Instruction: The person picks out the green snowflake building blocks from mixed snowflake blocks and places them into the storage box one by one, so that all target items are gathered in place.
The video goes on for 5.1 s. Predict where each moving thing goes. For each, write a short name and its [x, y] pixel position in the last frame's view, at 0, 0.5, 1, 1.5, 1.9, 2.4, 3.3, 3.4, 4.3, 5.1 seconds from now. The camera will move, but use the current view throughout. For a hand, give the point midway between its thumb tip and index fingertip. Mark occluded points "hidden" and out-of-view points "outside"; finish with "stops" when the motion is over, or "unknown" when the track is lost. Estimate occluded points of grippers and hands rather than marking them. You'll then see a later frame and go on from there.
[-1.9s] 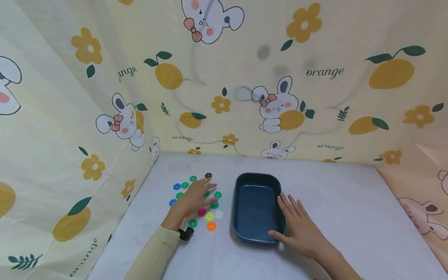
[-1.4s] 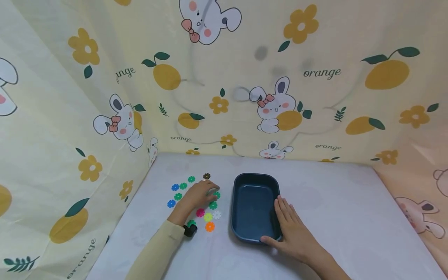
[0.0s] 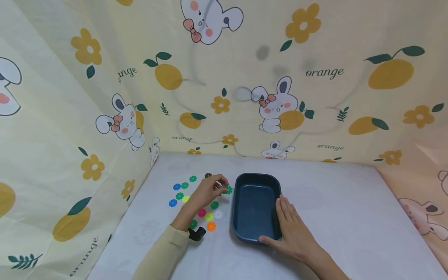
green snowflake block: [229, 190] [247, 199] [260, 215] [262, 224] stops
green snowflake block: [214, 205] [214, 205] [214, 205] [214, 205] [214, 205] [214, 205] [214, 205] [216, 205] [218, 201] [240, 195]
left hand: [233, 189] [250, 196] [263, 211] [267, 220] [270, 222] [256, 205] [219, 204] [219, 204] [222, 198] [243, 193]

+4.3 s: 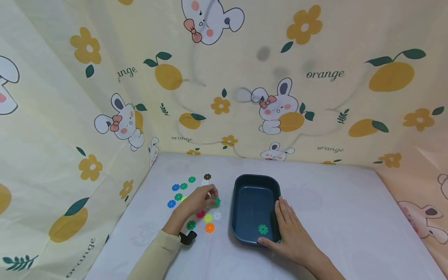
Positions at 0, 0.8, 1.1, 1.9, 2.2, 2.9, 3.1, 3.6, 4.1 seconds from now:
green snowflake block: [217, 202] [239, 196] [247, 198] [263, 212] [264, 216] stops
left hand: [221, 200] [242, 194] [251, 195] [267, 208] [268, 212] [268, 208] [265, 203] [236, 188] [213, 191]

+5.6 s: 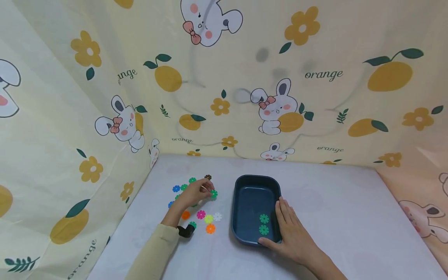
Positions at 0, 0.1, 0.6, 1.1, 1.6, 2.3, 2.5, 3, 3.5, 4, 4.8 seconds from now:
green snowflake block: [214, 194] [215, 191] [235, 189] [254, 197] [262, 205] [265, 208] stops
left hand: [217, 192] [219, 190] [238, 187] [257, 194] [266, 201] [268, 205] [268, 204] [255, 194] [223, 193] [201, 200] [198, 202]

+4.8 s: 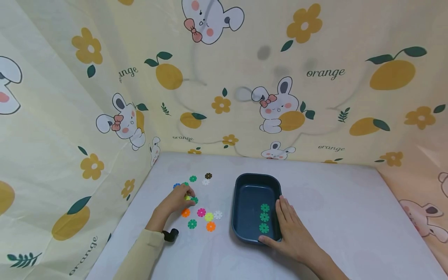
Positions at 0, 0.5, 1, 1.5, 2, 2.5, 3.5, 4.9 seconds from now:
green snowflake block: [195, 200] [197, 199] [215, 190] [241, 188] [257, 190] [263, 195] [265, 200] [265, 200]
left hand: [199, 200] [201, 198] [219, 188] [247, 186] [263, 187] [268, 192] [270, 193] [217, 198]

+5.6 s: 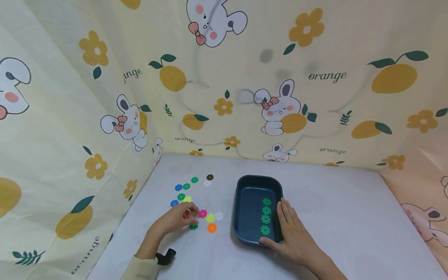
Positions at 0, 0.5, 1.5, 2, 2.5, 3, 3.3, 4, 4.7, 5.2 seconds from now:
green snowflake block: [193, 226] [194, 225] [204, 219] [225, 204] [248, 211] [254, 223] [254, 224] stops
left hand: [203, 219] [200, 224] [208, 217] [229, 203] [252, 208] [260, 220] [260, 222] [258, 212] [209, 191] [188, 194]

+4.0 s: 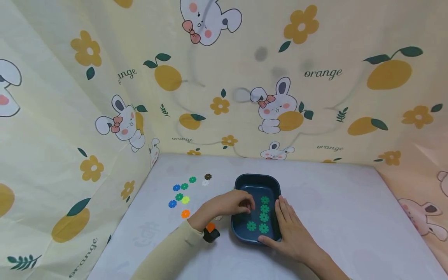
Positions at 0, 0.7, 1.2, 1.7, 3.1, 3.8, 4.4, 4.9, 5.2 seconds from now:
green snowflake block: [179, 197] [179, 197] [179, 197] [179, 196] [240, 196] [254, 212] [252, 215] stops
left hand: [256, 210] [207, 191] [186, 194] [184, 196] [245, 194] [260, 209] [258, 207] [231, 184] [210, 184]

